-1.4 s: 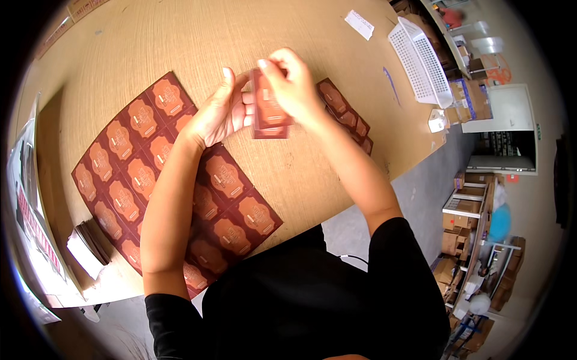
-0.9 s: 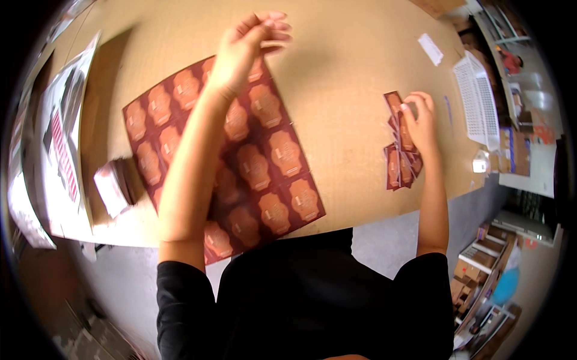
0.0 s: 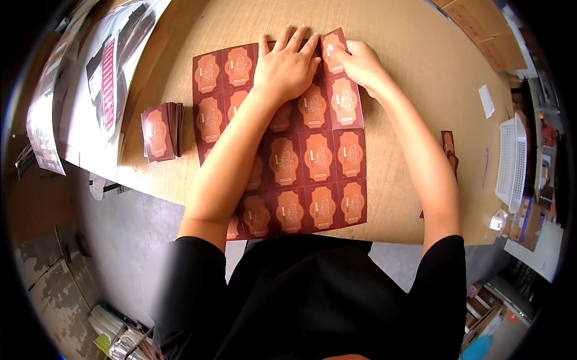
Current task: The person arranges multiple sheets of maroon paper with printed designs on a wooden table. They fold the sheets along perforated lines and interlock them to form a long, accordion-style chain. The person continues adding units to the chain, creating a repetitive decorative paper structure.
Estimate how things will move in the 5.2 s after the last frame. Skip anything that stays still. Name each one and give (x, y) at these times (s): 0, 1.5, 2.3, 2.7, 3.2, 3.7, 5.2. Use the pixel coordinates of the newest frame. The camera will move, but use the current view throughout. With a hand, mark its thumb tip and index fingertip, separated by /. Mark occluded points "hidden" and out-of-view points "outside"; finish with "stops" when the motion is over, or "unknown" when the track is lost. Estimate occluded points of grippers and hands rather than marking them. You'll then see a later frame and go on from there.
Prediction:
perforated sheet of maroon cards: (281, 139) (283, 145) (283, 145) (283, 145) (270, 140) (279, 138) (323, 149)
pair of maroon cards: (341, 79) (331, 84) (393, 104) (460, 158) hidden hidden hidden
single maroon card: hidden hidden hidden hidden hidden (319, 58) (450, 175)
left hand: (316, 56)/(316, 32) (318, 41)/(339, 44) (374, 74)/(390, 94) (315, 50)/(317, 33) (280, 38)/(262, 38) (299, 27)/(277, 40) (338, 30)/(324, 39)
right hand: (328, 45)/(336, 60) (340, 94)/(346, 110) (409, 100)/(404, 95) (465, 154)/(465, 149) (426, 137)/(434, 128) (313, 57)/(316, 60) (465, 158)/(475, 158)

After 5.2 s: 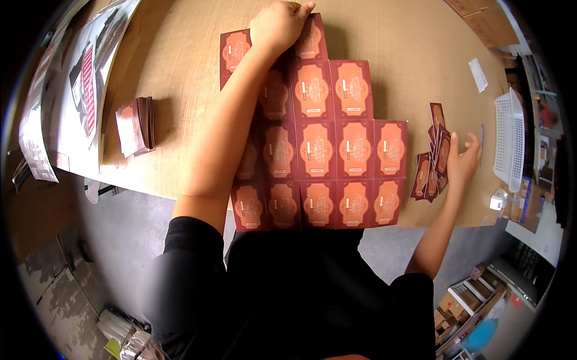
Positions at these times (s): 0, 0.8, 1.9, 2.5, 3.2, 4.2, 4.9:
perforated sheet of maroon cards: (302, 130) (302, 134) (306, 132) (299, 138) (306, 141) (306, 141) (302, 144)
pair of maroon cards: hidden (337, 103) (334, 95) (387, 78) (438, 131) hidden hidden
single maroon card: hidden hidden hidden (318, 54) (357, 57) (441, 148) hidden
left hand: (307, 7)/(295, 19) (323, 22)/(305, 34) (315, 20)/(307, 21) (339, 18)/(332, 18) (367, 52)/(370, 64) (380, 73)/(377, 78) (345, 188)/(342, 122)
right hand: (458, 134)/(469, 134) (330, 69)/(349, 83) (311, 72)/(335, 72) (388, 37)/(386, 50) (406, 61)/(407, 71) (442, 120)/(447, 124) (370, 129)/(387, 122)

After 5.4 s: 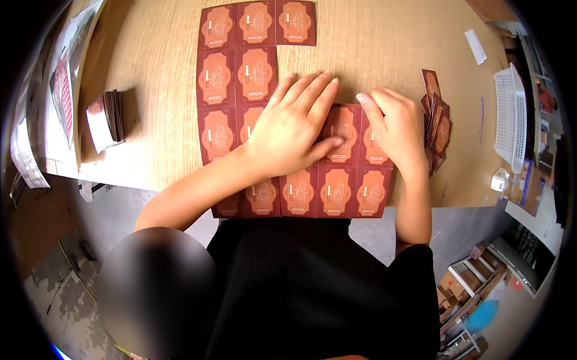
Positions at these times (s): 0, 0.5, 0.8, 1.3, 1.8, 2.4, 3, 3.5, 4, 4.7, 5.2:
perforated sheet of maroon cards: (279, 121) (277, 128) (273, 124) (270, 127) (271, 130) (262, 132) (269, 135) (274, 137) stops
bunch of maroon cards: (377, 137) (407, 127) (422, 153) (380, 173) (472, 172) (337, 128) (380, 147) (404, 127) (415, 105) (452, 102) (374, 172)
left hand: (338, 138)/(336, 83) (346, 95)/(325, 93) (343, 91)/(325, 91) (337, 90)/(319, 88) (331, 86)/(323, 80) (300, 121)/(312, 93) (324, 126)/(312, 109) (325, 129)/(314, 113) (325, 124)/(317, 106) (330, 127)/(319, 112) (324, 119)/(315, 102)
right hand: (360, 95)/(376, 110) (443, 88)/(434, 110) (446, 99)/(435, 116) (371, 138)/(388, 149) (506, 145)/(487, 150) (301, 93)/(321, 88) (380, 103)/(396, 120) (413, 82)/(415, 104) (441, 62)/(429, 84) (483, 77)/(468, 93) (352, 144)/(373, 143)

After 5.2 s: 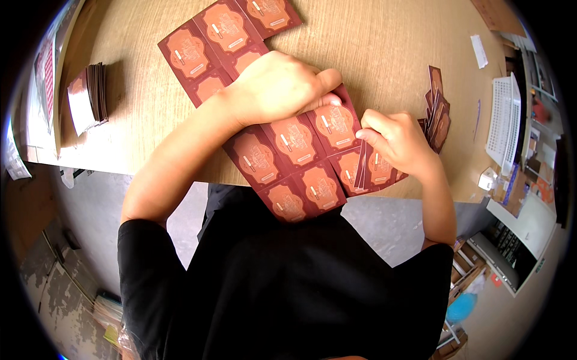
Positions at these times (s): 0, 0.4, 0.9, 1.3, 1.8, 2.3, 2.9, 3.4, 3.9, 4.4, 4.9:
perforated sheet of maroon cards: (275, 119) (272, 121) (275, 118) (268, 117) (268, 125) (260, 113) (258, 103) (258, 103) (253, 103) (259, 98) (275, 103)
bunch of maroon cards: (377, 162) (416, 160) (435, 161) (323, 124) (337, 132) (408, 107) (454, 82) (381, 131) (441, 124) hidden hidden
left hand: (330, 104)/(321, 86) (334, 97)/(317, 82) (317, 88)/(328, 75) (291, 64)/(315, 36) (309, 81)/(328, 65) (322, 80)/(332, 68) (373, 63)/(389, 92) (387, 64)/(396, 106) (216, 46)/(192, 12) (251, 47)/outside (261, 15)/(246, 18)
right hand: (357, 132)/(377, 133) (431, 124)/(427, 131) (466, 129)/(453, 133) (288, 98)/(308, 84) (306, 101)/(320, 97) (430, 59)/(428, 80) (494, 69)/(475, 71) (392, 74)/(399, 75) (457, 96)/(454, 94) (239, 8)/outside outside

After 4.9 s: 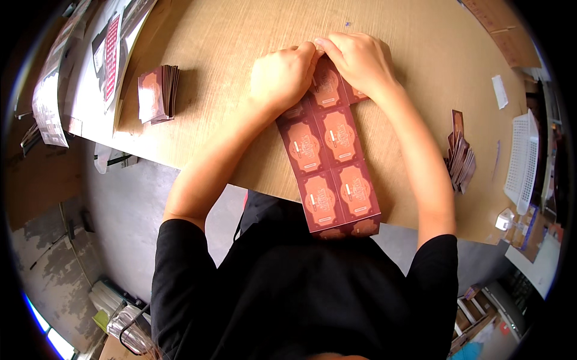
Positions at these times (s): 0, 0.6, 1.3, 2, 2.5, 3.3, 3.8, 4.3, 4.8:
perforated sheet of maroon cards: (322, 135) (346, 132) (359, 139) (400, 152) (345, 150) (363, 148) (359, 145) (354, 150) (351, 148)
small stack of maroon cards: hidden (350, 68) (367, 76) (385, 76) (382, 65) (395, 69) (404, 62) (448, 64) (373, 99)
bunch of maroon cards: hidden hidden hidden (339, 59) (324, 38) (290, 28) (358, 66) (351, 76) (337, 81)
left hand: (320, 58)/(306, 58) (317, 29)/(319, 29) (335, 42)/(322, 53) (319, 27)/(329, 42) (324, 38)/(340, 42) (293, 28)/(313, 31) (346, 85)/(361, 84) (354, 79)/(354, 89) (352, 67)/(357, 78)
right hand: (319, 40)/(332, 46) (318, 25)/(333, 24) (336, 37)/(353, 53) (389, 23)/(395, 48) (396, 12)/(401, 42) (409, 18)/(415, 48) (401, 8)/(411, 29) (465, 17)/(458, 36) (349, 53)/(371, 73)

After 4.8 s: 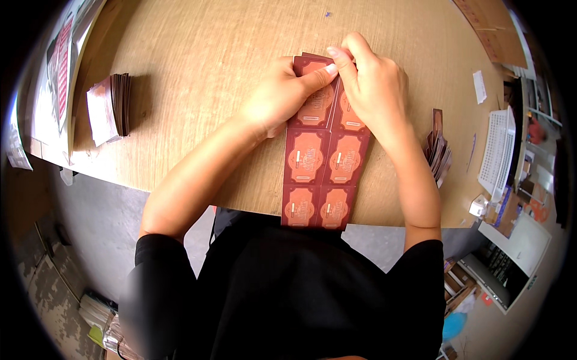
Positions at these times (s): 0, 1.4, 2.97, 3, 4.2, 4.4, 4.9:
perforated sheet of maroon cards: (327, 153) (350, 88) (315, 140) (315, 140) (315, 140) (315, 140) (316, 146)
small stack of maroon cards: (355, 103) (448, 89) (295, 93) (301, 91) hidden hidden hidden
bunch of maroon cards: (314, 81) (282, 39) (233, 26) (223, 26) (249, 28) (299, 63) (272, 38)
folded maroon card pair: hidden hidden hidden hidden (408, 52) (319, 69) hidden
left hand: (334, 66)/(336, 77) (296, 25)/(308, 30) (200, 3)/outside (193, 4)/outside (260, 14)/(287, 13) (285, 25)/(334, 58) (297, 45)/(305, 25)
right hand: (330, 50)/(354, 72) (482, 64)/(460, 80) (290, 30)/(293, 53) (305, 27)/(304, 51) (409, 63)/(417, 41) (336, 61)/(338, 16) (305, 174)/(309, 130)

